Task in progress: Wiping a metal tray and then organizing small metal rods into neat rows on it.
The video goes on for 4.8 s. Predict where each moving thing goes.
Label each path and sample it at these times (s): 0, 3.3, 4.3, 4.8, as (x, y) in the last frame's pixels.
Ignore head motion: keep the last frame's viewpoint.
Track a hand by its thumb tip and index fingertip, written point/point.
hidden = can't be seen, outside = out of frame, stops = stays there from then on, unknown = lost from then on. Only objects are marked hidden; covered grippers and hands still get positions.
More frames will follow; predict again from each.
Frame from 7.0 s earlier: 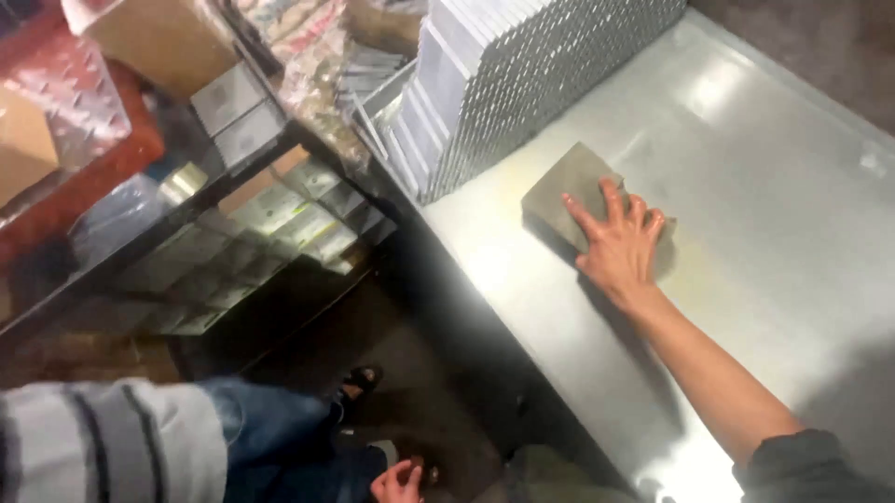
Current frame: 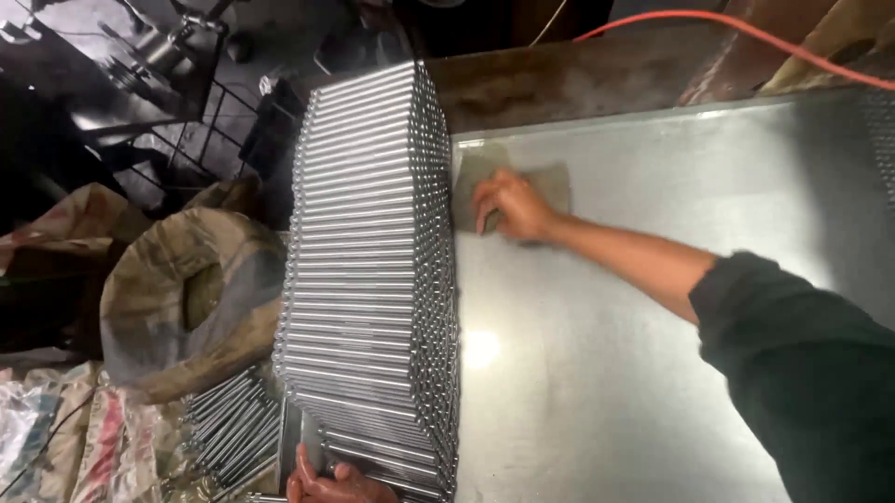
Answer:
grey-green sponge: (506, 196) (841, 140) (528, 424) (659, 388)
right hand: (507, 231)/(479, 234) (824, 199)/(855, 125) (520, 459)/(539, 379) (645, 410)/(693, 344)

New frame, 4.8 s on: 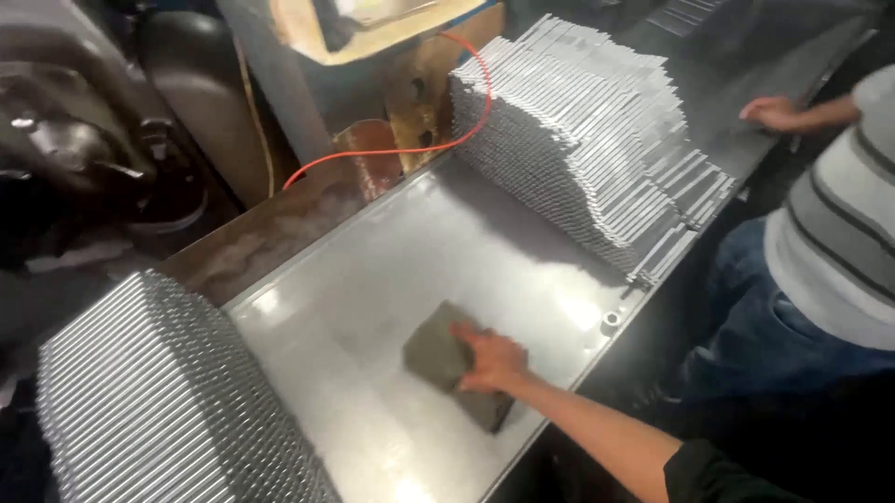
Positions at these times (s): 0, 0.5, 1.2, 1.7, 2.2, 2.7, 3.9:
grey-green sponge: (459, 363) (764, 80) hidden hidden hidden hidden hidden
small metal ring gauge: (610, 323) (610, 323) (607, 319) (496, 362) (439, 413) (413, 429) (397, 437)
bunch of metal rods: hidden hidden hidden hidden (560, 146) (566, 144) (468, 322)
right hand: (460, 383)/(456, 322) (768, 74)/(796, 65) (699, 92)/(684, 94) (582, 99)/(592, 73) (559, 125)/(570, 103) (545, 193)/(522, 141) (443, 346)/(443, 291)

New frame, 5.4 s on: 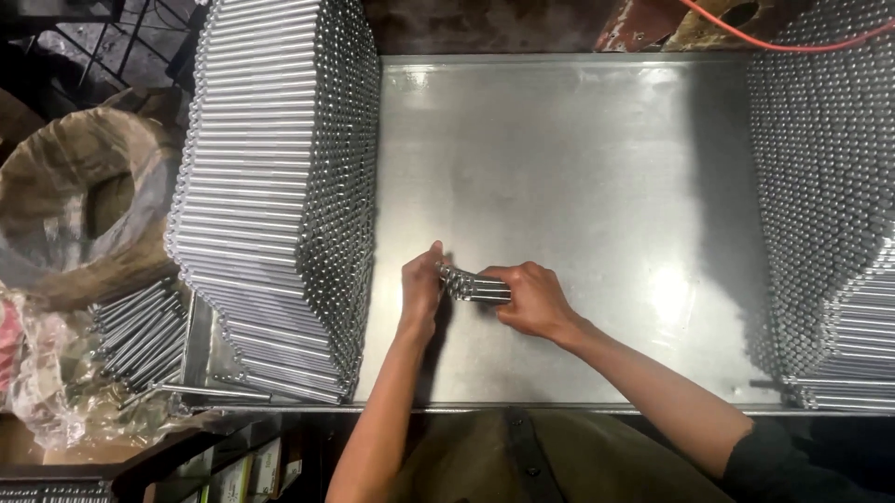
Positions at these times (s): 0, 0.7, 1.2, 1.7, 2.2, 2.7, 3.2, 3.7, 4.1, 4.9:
small metal ring gauge: (439, 277) (434, 287) (443, 280) (436, 283) (443, 288) (428, 302) (432, 310) (449, 310) (441, 298) (462, 306)
bunch of metal rods: (482, 286) (509, 293) (504, 290) (481, 299) (502, 293) (511, 363) (510, 358) (524, 319) (491, 308) (541, 294)
single metal rod: hidden hidden (482, 307) (497, 257) (513, 203) stops
single metal rod: hidden hidden hidden hidden hidden hidden hidden (484, 331) (469, 318) (491, 308)
left hand: (435, 240)/(449, 265) (424, 250)/(450, 268) (438, 240)/(461, 267) (432, 234)/(449, 265) (439, 247)/(457, 277) (422, 266)/(439, 292) (430, 276)/(444, 298) (448, 265)/(461, 295) (438, 259)/(456, 288) (485, 236)/(464, 254)
right hand: (499, 297)/(484, 288) (523, 322)/(510, 289) (495, 322)/(507, 323) (508, 306)/(493, 301) (530, 316)/(512, 294) (556, 366)/(537, 357) (534, 368)/(537, 366) (505, 341)/(530, 325) (501, 326)/(504, 328) (538, 301)/(531, 296)

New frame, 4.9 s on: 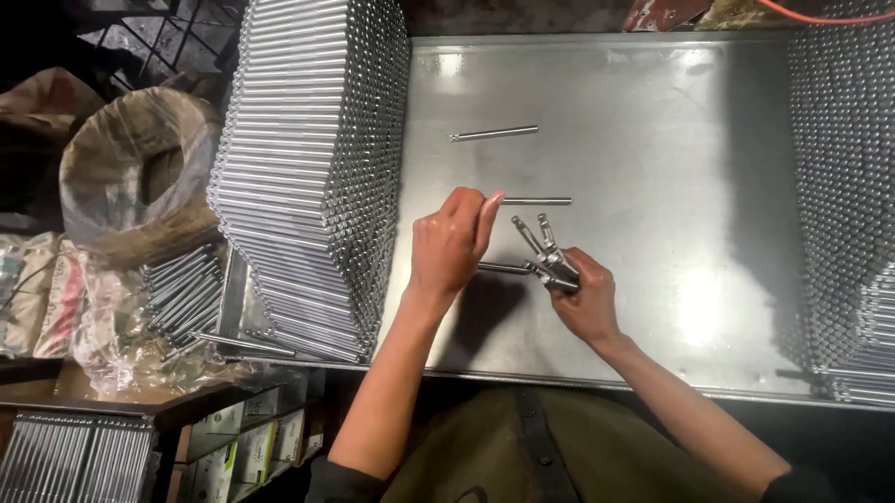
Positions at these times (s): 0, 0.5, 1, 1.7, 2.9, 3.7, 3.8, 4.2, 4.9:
small metal ring gauge: (475, 274) (488, 278) (453, 290) (456, 272) (456, 263) (449, 296) (450, 297) (451, 294) (456, 293)
bunch of metal rods: (554, 265) (536, 285) (486, 298) (492, 282) (493, 281) (475, 301) (479, 301) (480, 304) (488, 304)
single metal rod: (501, 268) (490, 258) (480, 247) stops
left hand: (498, 199)/(478, 218) (488, 237)/(498, 271) (447, 260)/(465, 286) (453, 241)/(467, 272) (450, 230)/(466, 263) (455, 266)/(467, 288) (440, 269)/(457, 285) (450, 258)/(457, 288) (455, 257)/(467, 287)
right hand: (550, 272)/(544, 267) (541, 314)/(545, 315) (506, 317)/(500, 312) (497, 309)/(496, 299) (503, 298)/(503, 301) (492, 313)/(491, 312) (493, 311)/(488, 301) (501, 321)/(486, 307) (487, 314)/(484, 320)

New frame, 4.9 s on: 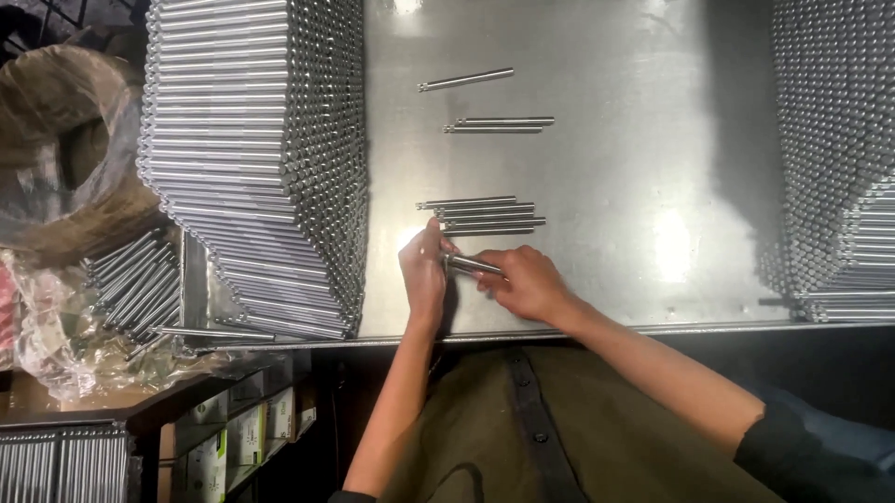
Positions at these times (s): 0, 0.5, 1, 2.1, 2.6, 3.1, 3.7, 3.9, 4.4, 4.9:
small metal ring gauge: (443, 257) (440, 260) (439, 264) (437, 230) (442, 253) (464, 238) (479, 238) (479, 231) (449, 254) (450, 245)
bunch of metal rods: (478, 265) (471, 267) hidden (488, 212) (478, 196) (492, 127) stops
bunch of metal rods: hidden hidden hidden hidden hidden hidden outside outside outside (658, 175)
left hand: (439, 219)/(454, 250) (428, 220)/(446, 250) (423, 223)/(448, 251) (454, 239)/(443, 221) (468, 258)/(449, 244) (464, 215)/(469, 254) (486, 228)/(491, 239) (485, 220)/(491, 230) (454, 231)/(459, 251) (443, 211)/(455, 238)
right hand: (478, 276)/(476, 283) (473, 269)/(457, 260) (461, 270)/(453, 276) (482, 235)/(453, 209) (489, 218)/(460, 193) (547, 120)/(547, 74) outside outside outside (668, 127)/(702, 101)

